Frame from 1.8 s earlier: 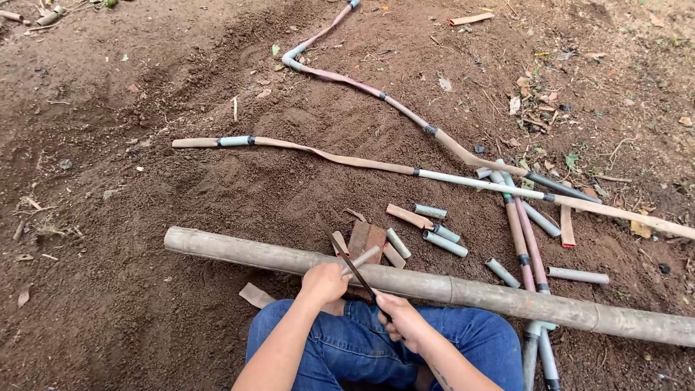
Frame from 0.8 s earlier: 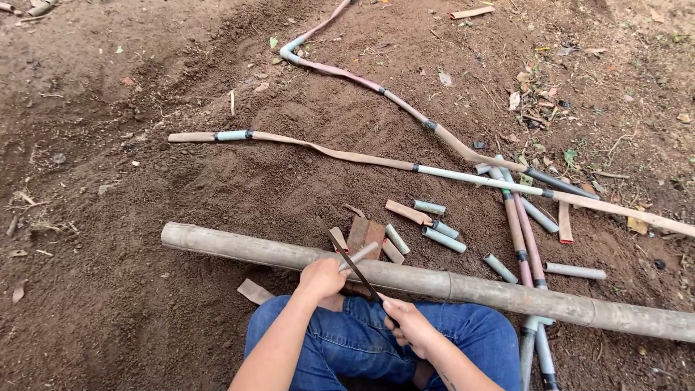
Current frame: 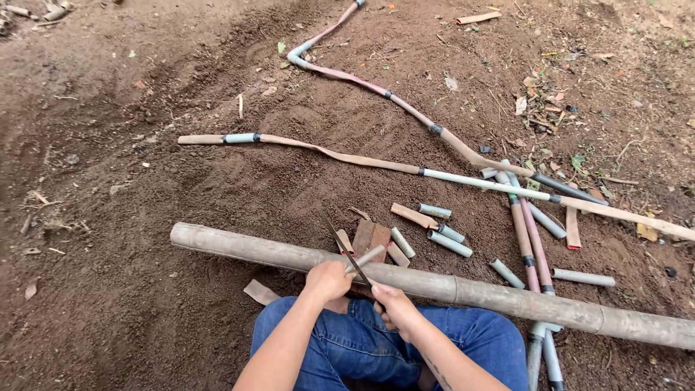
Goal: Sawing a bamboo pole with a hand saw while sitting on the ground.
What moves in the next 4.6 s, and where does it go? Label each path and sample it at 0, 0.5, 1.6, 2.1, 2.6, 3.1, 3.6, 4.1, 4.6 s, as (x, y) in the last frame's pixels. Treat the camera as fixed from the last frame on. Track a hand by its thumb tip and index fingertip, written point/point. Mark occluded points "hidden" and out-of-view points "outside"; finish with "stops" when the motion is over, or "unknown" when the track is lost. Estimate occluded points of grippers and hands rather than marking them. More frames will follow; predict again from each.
narrow dark hand saw: (354, 264) (359, 273) (362, 274) (359, 273) (355, 266) (352, 262) (351, 262) (362, 276) (362, 277)
right hand: (375, 289)/(365, 280) (386, 305)/(374, 295) (385, 303)/(374, 292) (380, 299)/(371, 290) (375, 291)/(366, 283) (372, 287)/(363, 279) (372, 287)/(361, 279) (383, 303)/(373, 293) (386, 307)/(373, 298)

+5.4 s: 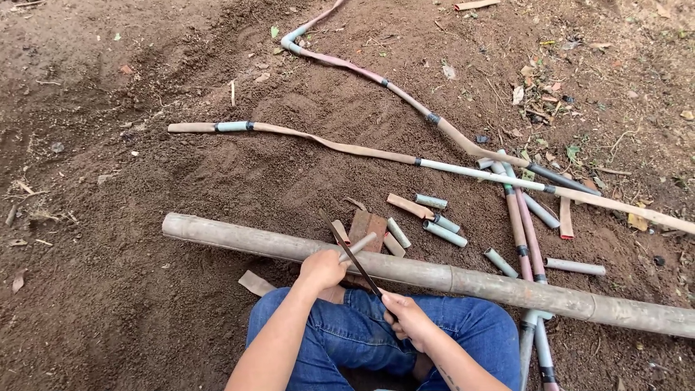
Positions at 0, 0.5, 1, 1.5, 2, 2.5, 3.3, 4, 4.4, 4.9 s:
narrow dark hand saw: (362, 270) (363, 270) (358, 266) (363, 270) (357, 261) (355, 262) (358, 271) (318, 208) (315, 204) (324, 220)
short grey pipe piece: (356, 248) (359, 249) (358, 249) (357, 248) (359, 248) (360, 250) (355, 247) (322, 201) (322, 204) (325, 208)
left hand: (346, 263)/(336, 271) (348, 264)/(339, 274) (347, 264)/(337, 272) (347, 263)/(337, 270) (341, 252)/(336, 266) (341, 249)/(337, 267) (336, 248)/(330, 263) (304, 196)/(299, 207) (305, 201)/(301, 212) (309, 204)/(306, 218)
right hand: (384, 298)/(372, 288) (386, 300)/(373, 290) (379, 290)/(369, 283) (386, 297)/(373, 288) (374, 283)/(362, 279) (372, 284)/(363, 278) (379, 299)/(369, 290) (347, 253)/(341, 225) (341, 246)/(335, 221) (354, 266)/(345, 241)

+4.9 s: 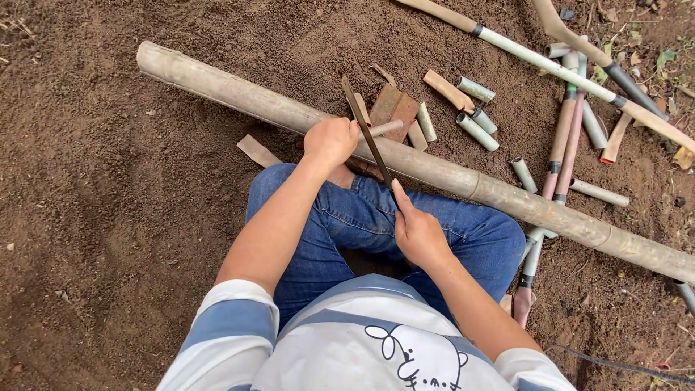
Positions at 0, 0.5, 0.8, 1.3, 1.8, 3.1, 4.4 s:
narrow dark hand saw: (375, 150) (372, 144) (362, 127) (361, 129) (364, 198) (369, 183) (378, 204)
short grey pipe piece: (375, 131) (376, 135) (376, 136) (374, 135) (369, 184) (379, 183) (374, 173)
left hand: (357, 124)/(346, 138) (357, 127)/(348, 141) (356, 130)/(347, 143) (355, 130)/(344, 144) (350, 185)/(340, 197) (358, 180)/(348, 191) (352, 171)/(342, 182)
right hand: (403, 213)/(396, 181) (403, 208)/(396, 177) (388, 178)/(383, 148) (388, 182)/(380, 153) (393, 250)/(382, 221) (388, 230)/(383, 197) (394, 258)/(396, 219)

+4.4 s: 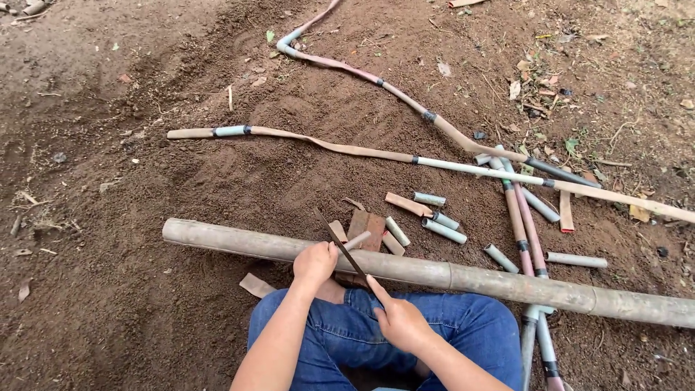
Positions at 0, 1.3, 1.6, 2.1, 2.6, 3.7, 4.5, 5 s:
narrow dark hand saw: (354, 265) (349, 258) (345, 250) (346, 250) (346, 252) (345, 252) (348, 256) (347, 248)
right hand: (379, 312)/(373, 276) (366, 310)/(365, 270) (363, 299)/(360, 260) (362, 296)/(361, 259) (360, 299)/(361, 262) (361, 305)/(362, 265) (363, 306)/(364, 265) (362, 296)/(363, 257)

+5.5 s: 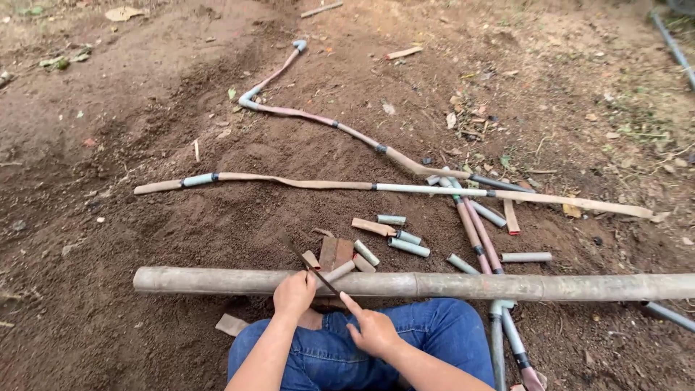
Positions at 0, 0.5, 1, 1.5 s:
left hand: (309, 276)/(306, 286) (320, 294)/(315, 281) stops

